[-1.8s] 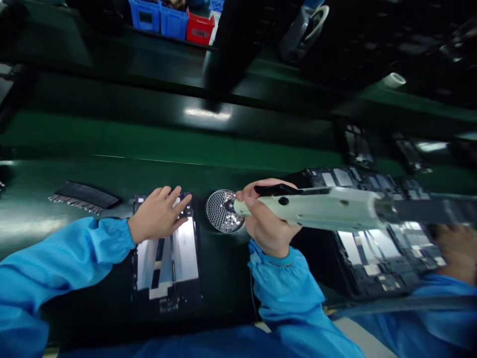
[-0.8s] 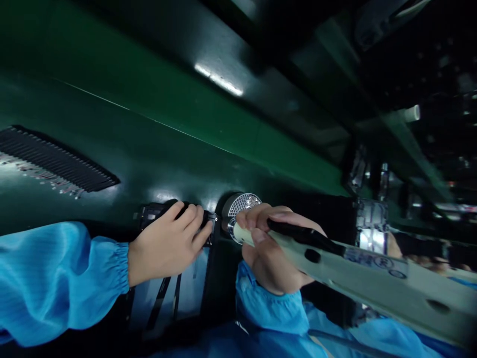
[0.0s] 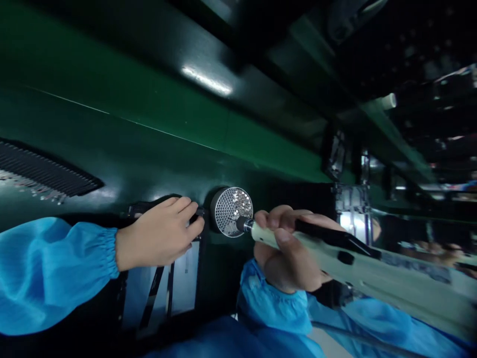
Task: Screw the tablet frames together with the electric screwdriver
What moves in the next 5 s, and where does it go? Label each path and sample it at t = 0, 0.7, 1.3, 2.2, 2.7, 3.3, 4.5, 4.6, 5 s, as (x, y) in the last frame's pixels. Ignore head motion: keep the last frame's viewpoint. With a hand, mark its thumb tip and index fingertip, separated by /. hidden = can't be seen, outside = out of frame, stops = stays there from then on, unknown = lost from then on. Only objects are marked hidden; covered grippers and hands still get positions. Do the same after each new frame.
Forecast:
white electric screwdriver: (358, 268) (335, 271) (333, 272) (313, 284) (295, 283) (288, 277) outside outside outside
black and silver tablet frame: (162, 273) (172, 275) (172, 277) (152, 276) (151, 270) (153, 314) hidden hidden hidden
black and silver tablet frame: hidden hidden hidden hidden hidden hidden (359, 245) (358, 239) (354, 236)
left hand: (190, 239)/(199, 219) (192, 242)/(201, 221) (195, 244)/(198, 219) (197, 243)/(198, 216) (199, 243)/(196, 219) (191, 254)/(192, 226) (310, 245)/(313, 221) (325, 283)/(336, 253) (319, 284)/(339, 257)
right hand: (269, 227)/(299, 218) (257, 237)/(279, 230) (256, 235)/(276, 232) (226, 242)/(239, 236) (220, 241)/(232, 240) (212, 235)/(220, 236) outside outside outside

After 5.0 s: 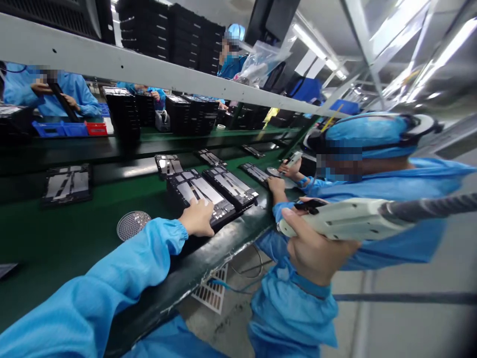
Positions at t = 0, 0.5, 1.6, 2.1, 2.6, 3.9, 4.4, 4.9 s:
white electric screwdriver: (343, 219) (320, 208) (150, 208) (138, 213) (140, 214) hidden hidden hidden
black and silver tablet frame: (201, 197) (200, 194) (89, 291) stops
left hand: (211, 234)/(211, 211) (205, 220)/(211, 207) unknown
right hand: (281, 204)/(300, 203) (265, 199)/(283, 195) (133, 220)/(135, 212) (128, 229)/(124, 217) (128, 230)/(125, 220) unknown

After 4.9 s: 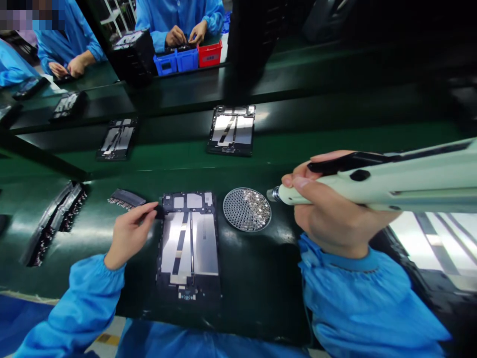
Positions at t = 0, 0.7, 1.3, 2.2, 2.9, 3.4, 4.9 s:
white electric screwdriver: hidden (379, 175) (338, 180) (232, 189) (297, 207) (302, 209) (230, 212)
black and silver tablet frame: (189, 248) (189, 248) (189, 247) (189, 251) (187, 253) (189, 255) (169, 243)
small black wired part: (159, 210) (210, 197) hidden hidden hidden hidden hidden
left hand: (155, 211)/(157, 203) (214, 200)/(213, 202) (209, 217)/(216, 198) (212, 229)/(216, 229) (210, 236)/(215, 237) (213, 243)/(210, 241) (211, 235)/(213, 217)

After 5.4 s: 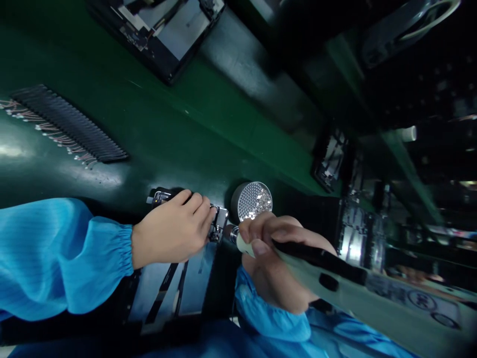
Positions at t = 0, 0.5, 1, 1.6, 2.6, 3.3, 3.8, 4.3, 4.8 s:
white electric screwdriver: (358, 296) (381, 305) outside (440, 231) (416, 251) (354, 248) (351, 247) (459, 311) (472, 316)
black and silver tablet frame: (177, 264) (176, 268) (288, 69) outside stops
black and silver tablet frame: (160, 25) (160, 25) (160, 25) outside (184, 236) (174, 236) (174, 236) (174, 236) (164, 228)
small black wired part: hidden hidden hidden hidden hidden hidden (117, 146) (215, 192) (222, 191)
left hand: (211, 233)/(214, 207) (184, 348)/(196, 315) (192, 151)/(212, 130) (85, 25)/outside (181, 279)/(186, 257) (110, 149)/(100, 145) (115, 159)/(116, 150) (224, 198)/(220, 193) (227, 194)/(217, 193)
right hand: (249, 240)/(273, 240) (252, 234)/(277, 236) (415, 251)/outside (412, 205)/(420, 192) (346, 220)/(368, 205) (287, 222)/(303, 216) (287, 221)/(304, 217) (346, 256)/(383, 247) (363, 261)/(404, 258)

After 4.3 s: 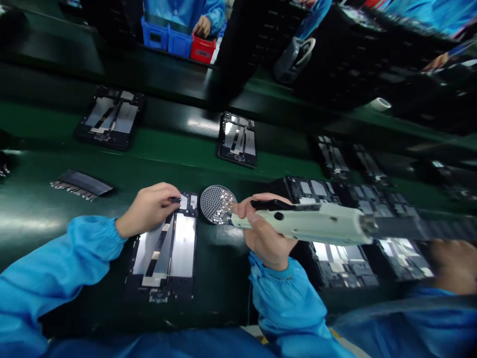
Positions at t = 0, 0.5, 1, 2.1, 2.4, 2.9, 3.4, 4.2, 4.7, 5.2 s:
white electric screwdriver: (306, 221) (317, 222) (305, 218) (225, 192) (227, 195) (278, 214) (271, 212) (230, 210) (227, 217) (237, 215)
black and silver tablet frame: (164, 249) (162, 247) (166, 265) (173, 269) (173, 270) (165, 269) (166, 267) (170, 264) (171, 263) (166, 267)
small black wired part: (174, 200) (195, 203) hidden hidden hidden hidden hidden hidden hidden hidden
left hand: (180, 202)/(180, 201) (198, 203)/(193, 205) (191, 228)/(195, 210) (196, 235)/(197, 217) (196, 234)/(197, 216) (189, 235)/(193, 216) (191, 235)/(192, 218) (195, 234)/(195, 214) stops
right hand: (247, 212)/(258, 198) (256, 211)/(268, 199) (250, 206)/(259, 194) (203, 198)/(204, 188) (202, 199)/(203, 188) (238, 211)/(246, 197) (232, 208)/(237, 198) (200, 216)/(198, 197) (198, 219)/(194, 205) (200, 212)/(207, 202)

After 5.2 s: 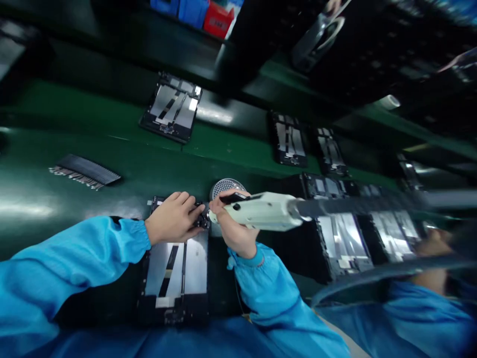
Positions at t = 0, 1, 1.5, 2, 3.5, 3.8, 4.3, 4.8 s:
white electric screwdriver: (257, 212) (369, 195) (356, 194) (343, 194) (378, 209) (369, 209) (347, 205) (347, 201)
black and silver tablet frame: (176, 262) (114, 103) (71, 69) (27, 38) stops
black and silver tablet frame: (172, 107) (172, 107) (172, 107) (148, 69) (165, 229) stops
left hand: (203, 227)/(202, 206) (55, 138)/(79, 109) (91, 127)/(105, 105) (124, 84)/(127, 70) (150, 170)/(148, 159) (187, 170)/(181, 166) (191, 187)/(191, 185) (190, 189)/(194, 189)
right hand: (215, 206)/(223, 196) (313, 175)/(338, 182) unknown

